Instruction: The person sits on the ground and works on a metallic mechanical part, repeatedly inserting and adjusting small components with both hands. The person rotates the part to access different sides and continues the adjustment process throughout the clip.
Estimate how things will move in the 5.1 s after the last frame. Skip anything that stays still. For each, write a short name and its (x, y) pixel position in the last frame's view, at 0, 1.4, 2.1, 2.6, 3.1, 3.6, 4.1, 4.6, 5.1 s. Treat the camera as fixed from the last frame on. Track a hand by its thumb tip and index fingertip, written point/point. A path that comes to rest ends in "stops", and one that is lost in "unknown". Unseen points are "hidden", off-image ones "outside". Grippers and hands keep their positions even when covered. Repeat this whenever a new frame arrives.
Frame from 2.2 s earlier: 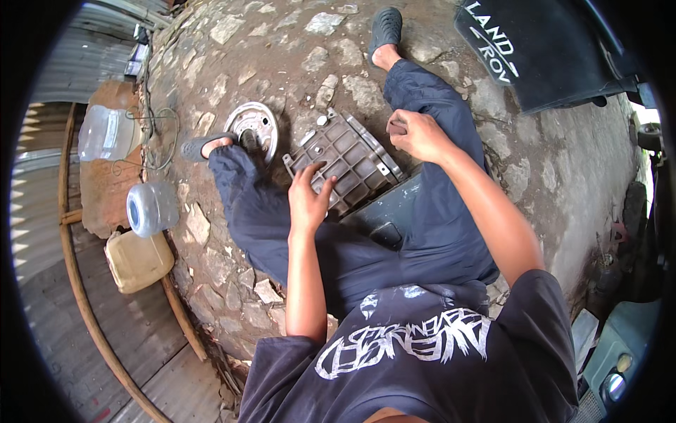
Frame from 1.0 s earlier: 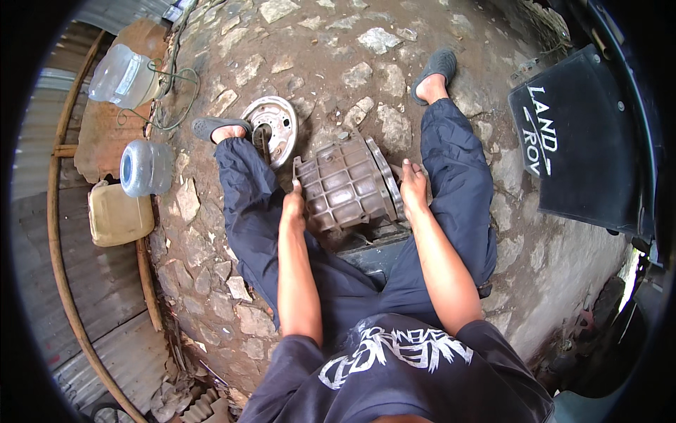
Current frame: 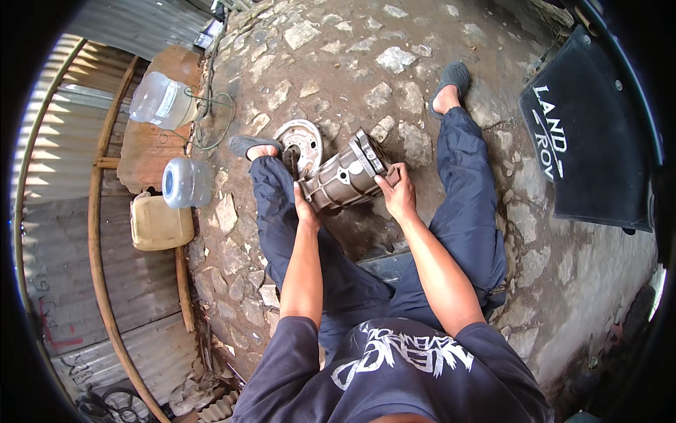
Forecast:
ribbed metal gearbox housing: (342, 176) (379, 188) (378, 182) (383, 184) (383, 183) stops
small reddish-brown sandpaper piece: (392, 177) (419, 169) (410, 168) (426, 174) (420, 177) (402, 192) (399, 200) (400, 195) (402, 202)
left hand: (293, 183)/(314, 176) (354, 223)/(335, 218) (326, 248)/(317, 232) (367, 221)/(366, 205) (367, 213)/(368, 203) (391, 197)/(390, 183) (380, 206)/(382, 199) (386, 202)/(385, 193) (396, 207)/(395, 196)
right hand: (376, 177)/(390, 173) (407, 163)/(411, 157) (393, 171)/(397, 165) (408, 175)/(413, 169) (404, 178)/(408, 169) (397, 198)/(401, 187) (391, 207)/(392, 188) (397, 201)/(397, 189) (398, 204)/(406, 195)

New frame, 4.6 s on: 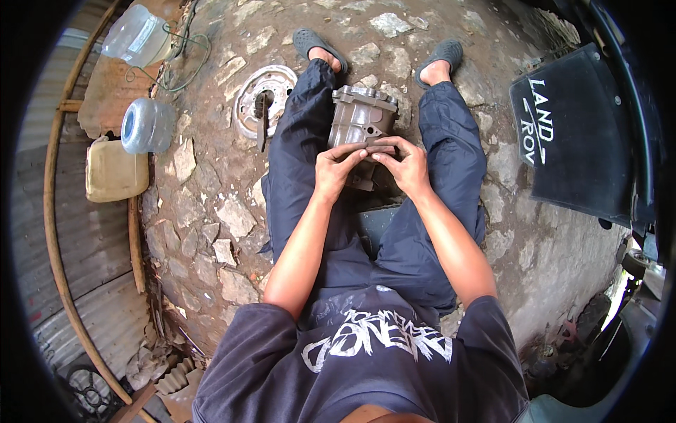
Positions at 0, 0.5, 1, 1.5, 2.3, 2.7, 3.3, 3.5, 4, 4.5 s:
small reddish-brown sandpaper piece: (379, 149) (380, 157) (375, 161) (376, 154) (379, 152) (390, 143) (379, 134) (378, 144) (378, 140) (375, 146)
left hand: (364, 154)/(363, 145) (373, 161)/(373, 150) (367, 159)/(368, 151) (367, 158)/(364, 148) (368, 153)/(366, 151) (348, 140)/(340, 133) stops
right hand: (375, 155)/(377, 142) (374, 159)/(384, 151) (379, 148)/(371, 156) (376, 154)/(374, 147) (374, 157)/(376, 151) (381, 148)/(383, 142) (375, 139)/(373, 132) (372, 147)/(371, 139) (372, 143)/(373, 135) (370, 149)/(370, 142)

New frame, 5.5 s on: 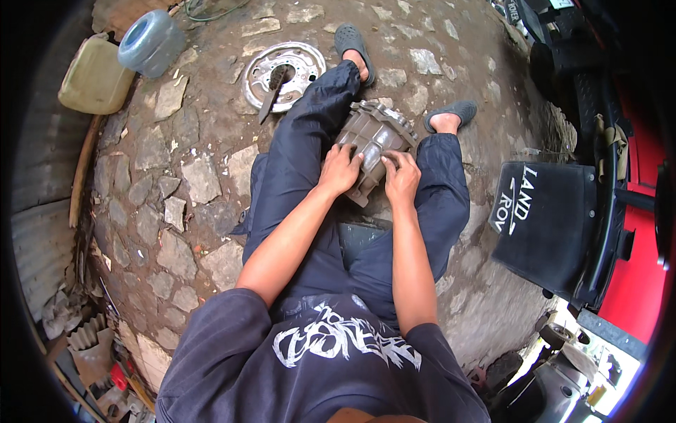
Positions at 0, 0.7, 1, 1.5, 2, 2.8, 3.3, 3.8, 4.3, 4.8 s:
small reddish-brown sandpaper piece: (389, 160) (390, 149) (394, 146) (385, 138) (389, 139) (406, 170) (390, 131) (382, 126) (380, 123) (405, 160)
right hand: (385, 159)/(386, 155) (386, 148)/(389, 143) (387, 144)/(392, 140) (380, 140)/(385, 135) (384, 140)/(390, 133) (398, 171)/(403, 166) (385, 136)/(389, 129) (381, 132)/(379, 123) (380, 132)/(379, 122) (396, 158)/(404, 151)

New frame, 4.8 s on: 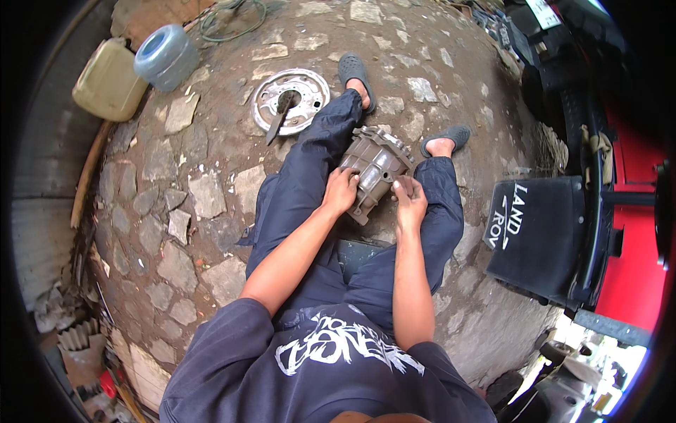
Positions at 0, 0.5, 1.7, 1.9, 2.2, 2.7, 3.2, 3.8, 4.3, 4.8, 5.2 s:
small reddish-brown sandpaper piece: (405, 185) (371, 195) (367, 174) (365, 175) (367, 170) (364, 170) (366, 176) stops
left hand: (360, 176)/(359, 171) (363, 196)/(361, 189) (371, 176)/(369, 169) (369, 179)/(368, 172) (370, 175)/(366, 170) (370, 175)/(361, 169) (371, 181)/(365, 174) (365, 186)/(357, 179) (367, 183)/(357, 177) (366, 187)/(356, 179) (372, 183)/(358, 177)
right hand: (397, 183)/(404, 177) (370, 193)/(375, 192) (380, 189)/(382, 183) (383, 190)/(385, 184) (385, 191)/(387, 186) (387, 194)/(389, 189) (393, 199)/(397, 193) (403, 206)/(407, 200) stops

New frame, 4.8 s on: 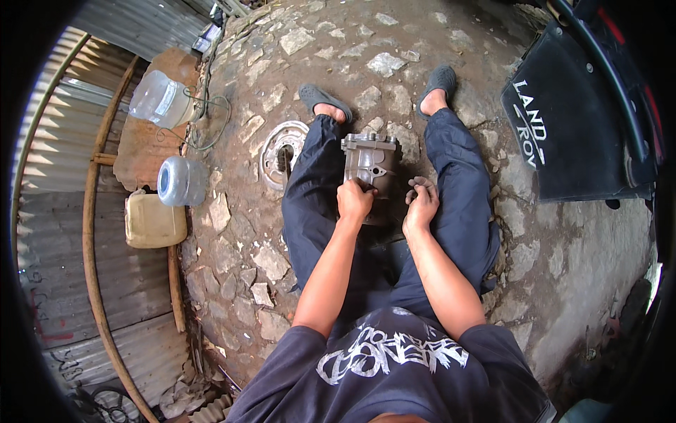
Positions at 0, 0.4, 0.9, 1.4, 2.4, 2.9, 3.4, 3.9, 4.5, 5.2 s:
small reddish-brown sandpaper piece: (367, 187) (365, 184) hidden hidden hidden hidden hidden (371, 186) (373, 201) (369, 202)
left hand: (374, 190)/(363, 188) (376, 184)/(361, 186) (384, 182)/(347, 160) (389, 185)/(360, 155) (394, 181)/(351, 153) (395, 187)/(353, 152) (395, 189)/(353, 154) (377, 187)/(354, 167) (365, 195)/(355, 196) (362, 200)/(362, 194)
right hand: (416, 185)/(416, 178) (416, 186)/(416, 179) (416, 189)/(417, 181) (418, 190)/(420, 182) (412, 188)/(416, 180) (413, 188)/(416, 180) (417, 189)/(420, 181) (411, 188)/(414, 180) (391, 190)/(388, 183) (377, 197)/(375, 188)

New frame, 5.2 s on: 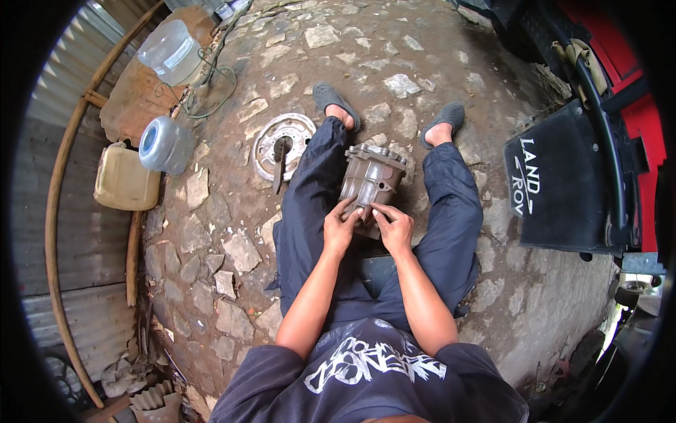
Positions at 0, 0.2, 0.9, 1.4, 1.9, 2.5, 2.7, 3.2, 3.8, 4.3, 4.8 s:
left hand: (360, 210)/(359, 204) (365, 213)/(363, 205) (361, 208)/(364, 205) (372, 214)/(372, 207) (364, 207)/(367, 205) (355, 203)/(360, 200) (358, 202)/(364, 201) (361, 204)/(363, 204) (363, 205)/(361, 202) (373, 217)/(369, 207) (375, 216)/(372, 207)

